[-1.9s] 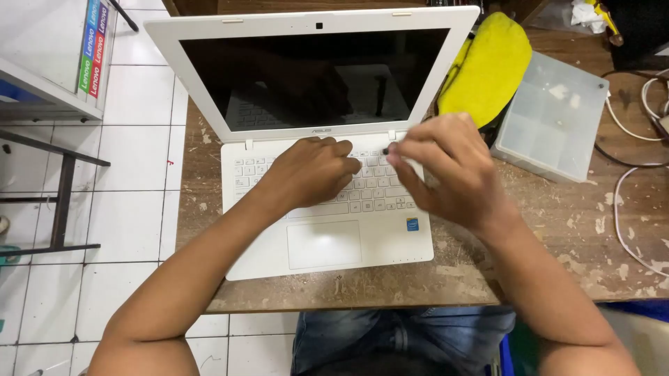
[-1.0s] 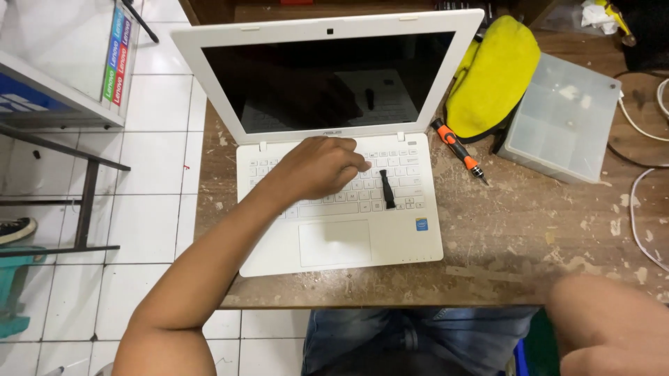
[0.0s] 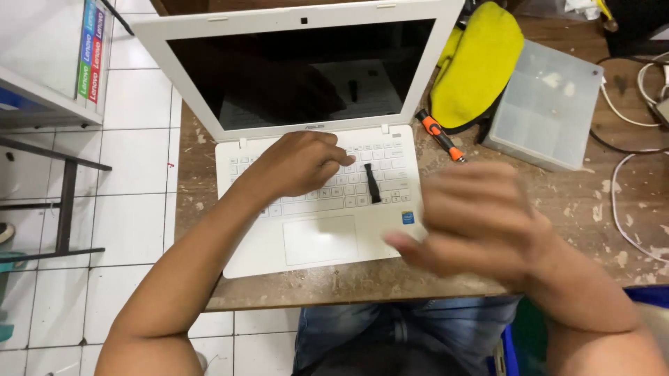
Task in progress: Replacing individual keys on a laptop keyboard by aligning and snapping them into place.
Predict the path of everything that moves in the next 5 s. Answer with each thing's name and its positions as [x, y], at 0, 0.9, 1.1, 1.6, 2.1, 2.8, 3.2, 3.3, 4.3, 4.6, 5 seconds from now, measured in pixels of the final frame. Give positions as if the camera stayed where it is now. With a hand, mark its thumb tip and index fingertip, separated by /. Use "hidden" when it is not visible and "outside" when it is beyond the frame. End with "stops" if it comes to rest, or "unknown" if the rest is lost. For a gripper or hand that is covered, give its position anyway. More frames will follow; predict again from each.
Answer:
black plastic pry tool: [372, 183] [359, 173] [361, 157] [351, 156] [348, 157] [363, 150] [372, 146] [375, 145] hidden hidden hidden
small white keycap: hidden [347, 129] [345, 126] [346, 127] [346, 130] [357, 150] [359, 146] [358, 144] [351, 150] [350, 152] [345, 159]
left hand: [336, 160]/[356, 163] [342, 123]/[359, 115] [341, 122]/[356, 112] [346, 120]/[355, 112] [344, 122]/[356, 119] [357, 143]/[365, 133] [354, 149]/[367, 128] [359, 153]/[366, 129] [343, 159]/[355, 87] [342, 161]/[358, 91] [331, 165]/[360, 122]
right hand: [394, 239]/[431, 242] [366, 176]/[363, 170] [365, 166]/[364, 160] [346, 162]/[347, 161] [345, 162]/[354, 163] [357, 158]/[357, 155] [364, 146]/[362, 144] [363, 143]/[362, 144] [356, 151]/[357, 157] [355, 154]/[351, 148] [356, 160]/[353, 161]

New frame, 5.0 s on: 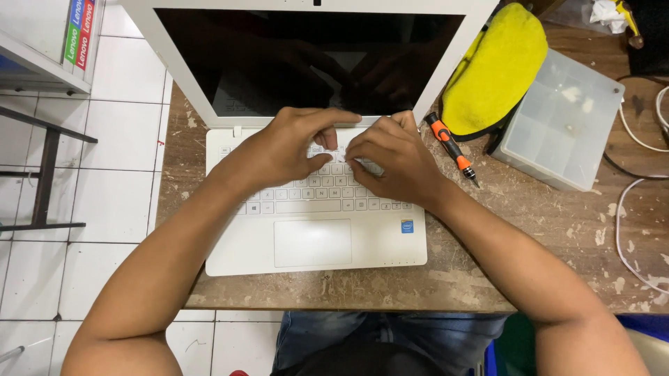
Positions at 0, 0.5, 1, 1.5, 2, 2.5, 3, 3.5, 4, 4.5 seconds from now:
left hand: [322, 161]/[357, 116] [324, 158]/[349, 133] [328, 159]/[339, 147] [328, 157]/[337, 151] [329, 159]/[337, 152] [334, 162]/[337, 158] [321, 153]/[324, 153] [319, 154]/[321, 157] [316, 159]/[317, 163] [319, 165]/[326, 165]
right hand: [349, 158]/[347, 159] [350, 156]/[349, 156] [348, 157]/[350, 157] [349, 156]/[346, 157] [355, 149]/[355, 153] [359, 148]/[353, 154] [356, 162]/[345, 166] [362, 163]/[348, 165] [366, 167]/[346, 164] [366, 170]/[349, 166]

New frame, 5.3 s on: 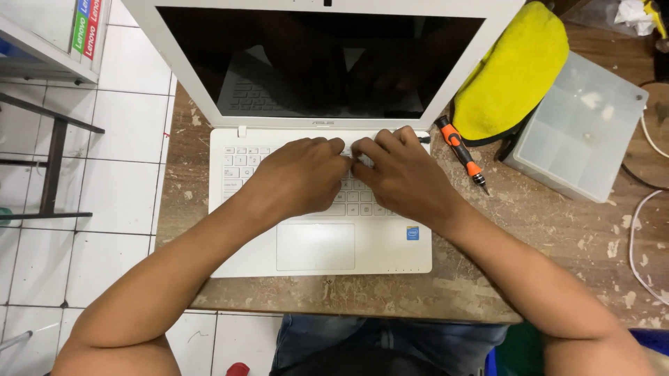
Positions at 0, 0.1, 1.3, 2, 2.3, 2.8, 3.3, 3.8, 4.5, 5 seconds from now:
black plastic pry tool: [422, 139] [425, 143] hidden [379, 152] [384, 155] [384, 156] [385, 154] [386, 154] [385, 153] [372, 157]
left hand: [327, 182]/[334, 177] [329, 180]/[335, 175] [329, 172]/[339, 160] [332, 169]/[337, 163] [334, 168]/[339, 161] [336, 169]/[341, 161] [343, 172]/[344, 161] [341, 161]/[338, 161] stops
right hand: [368, 167]/[355, 168] [370, 166]/[357, 169] [369, 162]/[360, 154] [366, 164]/[359, 154] [366, 165]/[359, 158] [366, 165]/[361, 163] [367, 167]/[365, 165] [366, 164]/[366, 165] [366, 163]/[366, 164] [376, 165]/[368, 144]

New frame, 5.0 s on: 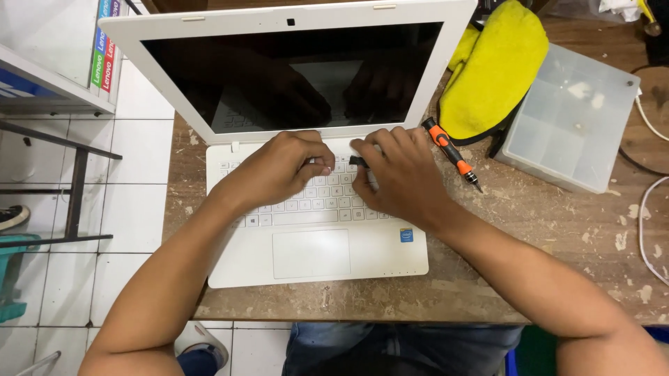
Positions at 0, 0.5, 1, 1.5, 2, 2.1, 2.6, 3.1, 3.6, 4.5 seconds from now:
black plastic pry tool: [359, 161] [352, 165] [322, 168] [328, 168] [341, 160] [343, 161] [339, 164] [341, 167] [354, 143] [344, 143]
small white keycap: [311, 161] [308, 155] [295, 146] [302, 153] [324, 162] [325, 159] [331, 161] [331, 161] [327, 149] [297, 151]
left hand: [324, 168]/[328, 171] [321, 165]/[324, 167] [297, 155]/[300, 161] [302, 165]/[306, 165] [316, 171]/[328, 160] [320, 169]/[331, 156] [328, 175]/[341, 157] [330, 176]/[334, 159] [324, 155]/[339, 138] [304, 159]/[314, 149]
right hand: [363, 168]/[354, 148] [357, 168]/[351, 163] [326, 165]/[317, 163] [329, 165]/[329, 168] [344, 161]/[342, 159] [342, 164]/[342, 162] [342, 164]/[343, 167] [344, 165]/[346, 166] [352, 150]/[341, 136] [332, 171]/[329, 170]

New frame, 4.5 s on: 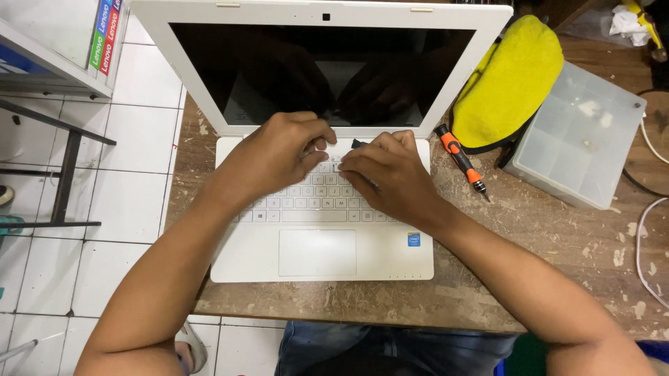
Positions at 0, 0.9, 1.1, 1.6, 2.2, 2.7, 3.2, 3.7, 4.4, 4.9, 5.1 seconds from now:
left hand: [318, 157]/[330, 148] [309, 164]/[314, 158] [308, 165]/[313, 161] [307, 165]/[316, 155] [314, 164]/[320, 163] [316, 177]/[326, 165] [317, 178]/[325, 164] [318, 175]/[325, 167] [319, 172]/[322, 167] [326, 176]/[318, 171] [329, 177]/[321, 171]
right hand: [345, 171]/[343, 170] [354, 181]/[339, 176] [355, 180]/[339, 174] [355, 180]/[339, 175] [360, 186]/[340, 176] [370, 174]/[353, 162] [362, 176]/[350, 165] [362, 176]/[351, 167] [359, 183]/[339, 174] stops

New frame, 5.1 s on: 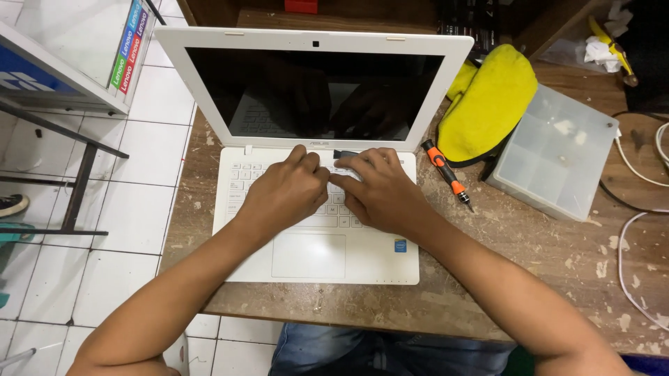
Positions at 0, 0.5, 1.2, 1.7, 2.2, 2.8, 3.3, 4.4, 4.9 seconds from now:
black plastic pry tool: [346, 155] [346, 155] [347, 158] [325, 172] [322, 172] [337, 163] [334, 167] [346, 157] [351, 146]
small white keycap: hidden hidden hidden [307, 147] [302, 145] [321, 165] [323, 165] [319, 161] hidden
left hand: [321, 186]/[314, 180] [327, 184]/[322, 179] [303, 155]/[317, 153] [298, 144]/[316, 140] [298, 140]/[312, 132] [313, 166]/[320, 153] [317, 167]/[325, 152] [315, 165]/[322, 152] [276, 144]/[288, 135]
right hand: [346, 191]/[333, 182] [346, 191]/[336, 183] [354, 168]/[357, 155] [327, 178]/[320, 170] [325, 177]/[322, 177] [334, 166]/[340, 168] [330, 168]/[337, 175] [342, 158]/[351, 164] [349, 147]/[357, 152]

